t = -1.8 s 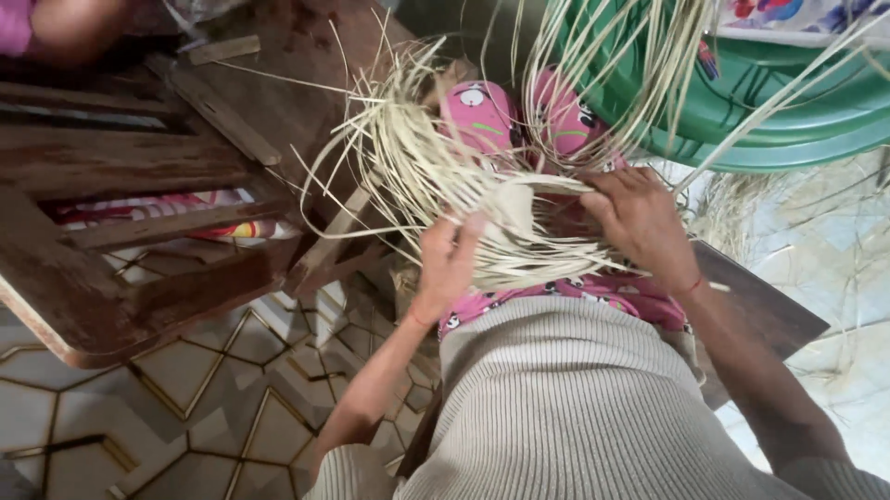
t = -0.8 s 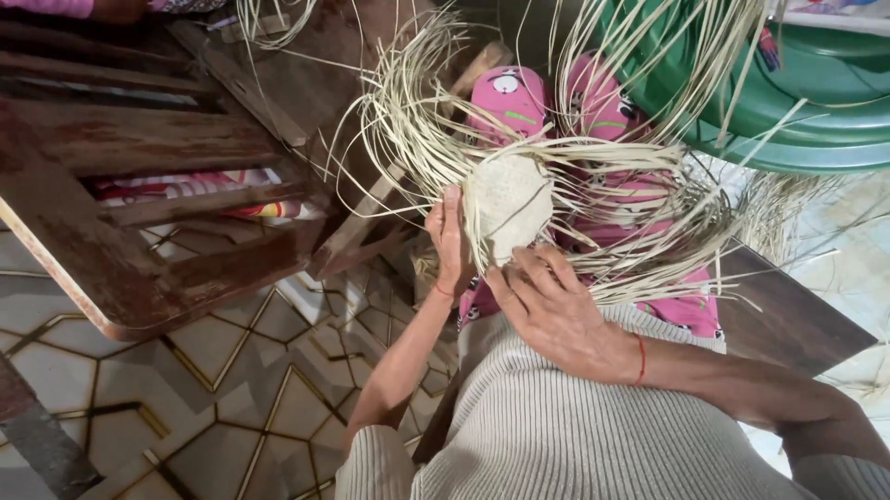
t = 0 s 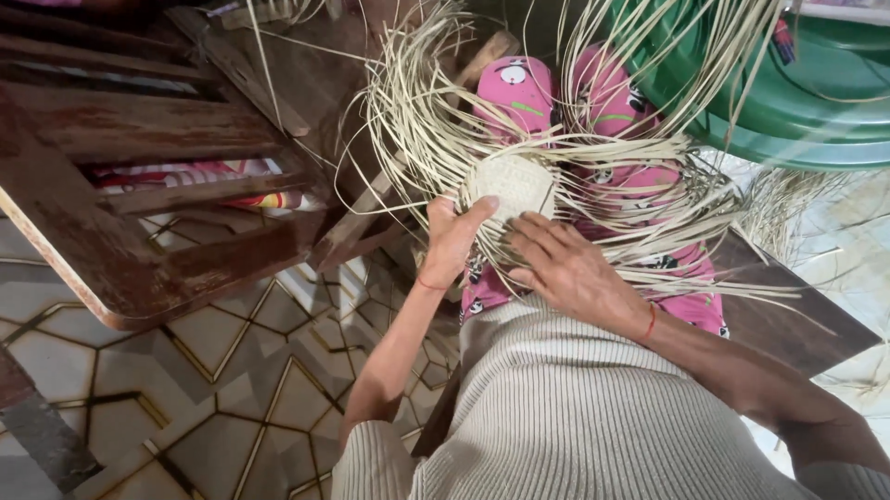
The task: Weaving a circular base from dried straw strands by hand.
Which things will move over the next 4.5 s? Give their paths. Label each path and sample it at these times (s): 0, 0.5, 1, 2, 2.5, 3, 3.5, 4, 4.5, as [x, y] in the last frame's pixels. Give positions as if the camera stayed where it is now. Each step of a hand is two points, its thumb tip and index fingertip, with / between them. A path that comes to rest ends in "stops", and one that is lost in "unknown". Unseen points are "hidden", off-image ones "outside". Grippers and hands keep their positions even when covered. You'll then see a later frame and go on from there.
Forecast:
woven straw base with long loose strands: [510, 193] [506, 193] [505, 192] [507, 194] [504, 193] [508, 194] [522, 205] [545, 201] [553, 193]
left hand: [494, 203]/[488, 197] [484, 200]/[478, 190] [485, 196]/[483, 195] [491, 192]/[488, 188] [496, 183]/[488, 176] [461, 153]/[467, 172] [475, 187]/[498, 216] [508, 200]/[535, 232] [531, 170]/[541, 209]
right hand: [507, 277]/[507, 238] [496, 272]/[494, 223] [499, 269]/[492, 216] [515, 283]/[512, 232] [509, 265]/[514, 213] [474, 280]/[479, 231] [527, 325]/[525, 257] [798, 278]/[810, 251] [518, 311]/[511, 284]

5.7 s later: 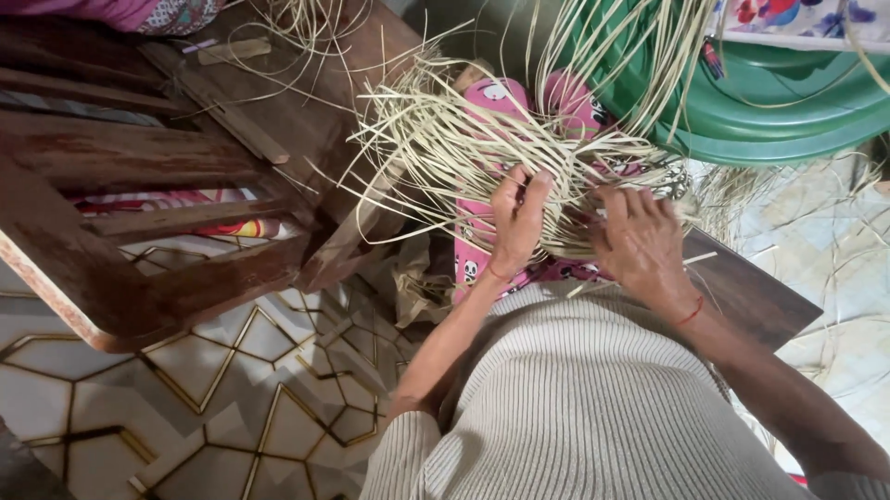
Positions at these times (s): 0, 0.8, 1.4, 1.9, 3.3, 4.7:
woven straw base with long loose strands: [553, 197] [565, 202] [572, 203] [561, 201] [565, 210] [571, 201]
left hand: [547, 177]/[546, 193] [552, 155]/[548, 152] [558, 204]/[547, 207] [540, 192]/[542, 194] [548, 210]/[547, 210] [552, 207]/[550, 209]
right hand: [596, 228]/[601, 197] [602, 230]/[594, 201] [580, 199]/[575, 197] [572, 191]/[575, 187] [579, 189]/[580, 194] [581, 191]/[584, 198]

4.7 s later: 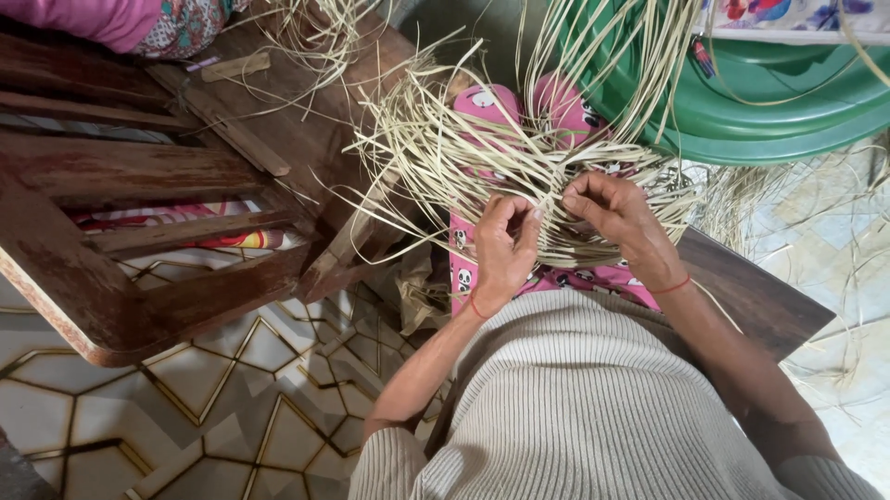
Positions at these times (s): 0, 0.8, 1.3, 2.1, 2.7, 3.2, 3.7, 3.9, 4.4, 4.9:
left hand: [536, 213]/[534, 216] [536, 214]/[541, 214] [535, 220]/[545, 205] [547, 206]/[549, 208] [551, 207]/[553, 211] [562, 214]/[560, 212] [555, 209]/[553, 212] [546, 211]/[546, 211] [541, 215]/[535, 214] [544, 226]/[546, 220]
right hand: [559, 198]/[561, 205] [566, 202]/[552, 192] [552, 221]/[550, 215] [574, 225]/[580, 222] [570, 226]/[569, 221] [585, 209]/[587, 239] [593, 201]/[583, 193] [586, 222]/[579, 216] [578, 224]/[567, 219] [563, 207]/[553, 198]

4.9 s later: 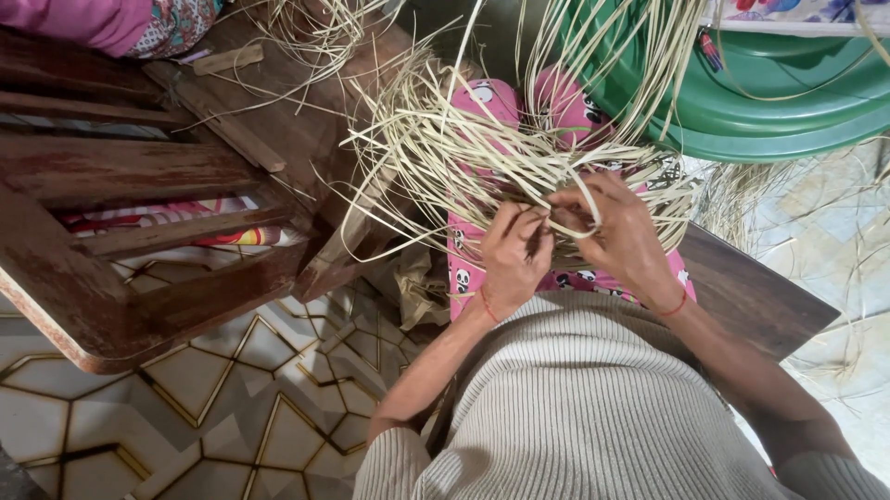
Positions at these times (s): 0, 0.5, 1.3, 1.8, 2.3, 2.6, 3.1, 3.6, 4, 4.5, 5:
woven straw base with long loose strands: [559, 206] [562, 201] [569, 200] [574, 201] [574, 202] [574, 201] [576, 195] [586, 186] [582, 192] [580, 199] [591, 205]
left hand: [544, 227]/[546, 222] [556, 217]/[554, 217] [561, 211]/[554, 212] [564, 210]/[555, 214] [564, 210]/[555, 214] [566, 209]/[559, 217] [571, 209]/[566, 211] [588, 216]/[578, 225] [583, 216]/[584, 222] [591, 206]/[589, 217] [597, 211]/[592, 222]
right hand: [563, 210]/[553, 200] [570, 232]/[575, 215] [599, 204]/[586, 210] [605, 189]/[595, 190] [601, 194]/[592, 197] [595, 192]/[589, 198] [585, 237]/[584, 232] [623, 230]/[604, 212] [598, 219]/[606, 206] [596, 280]/[598, 260] [612, 230]/[605, 225]

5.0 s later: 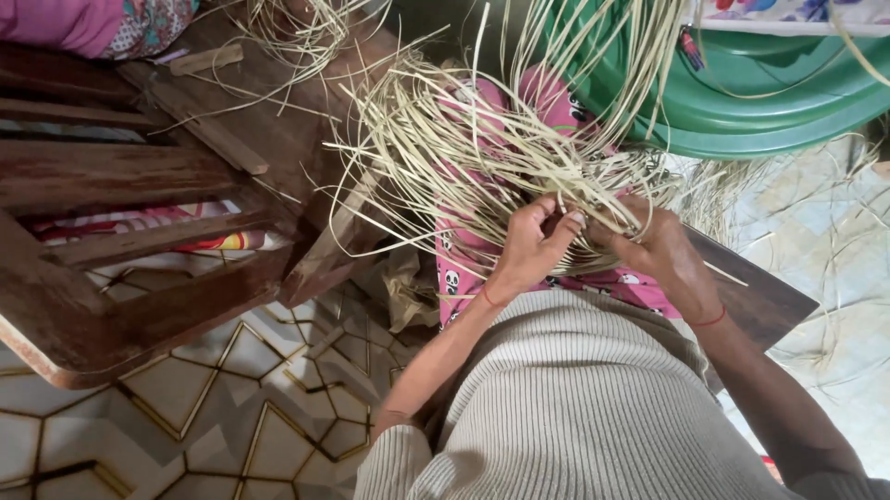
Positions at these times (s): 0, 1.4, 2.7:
left hand: [585, 208]/[580, 220] [594, 219]/[572, 237] [593, 217]/[585, 230]

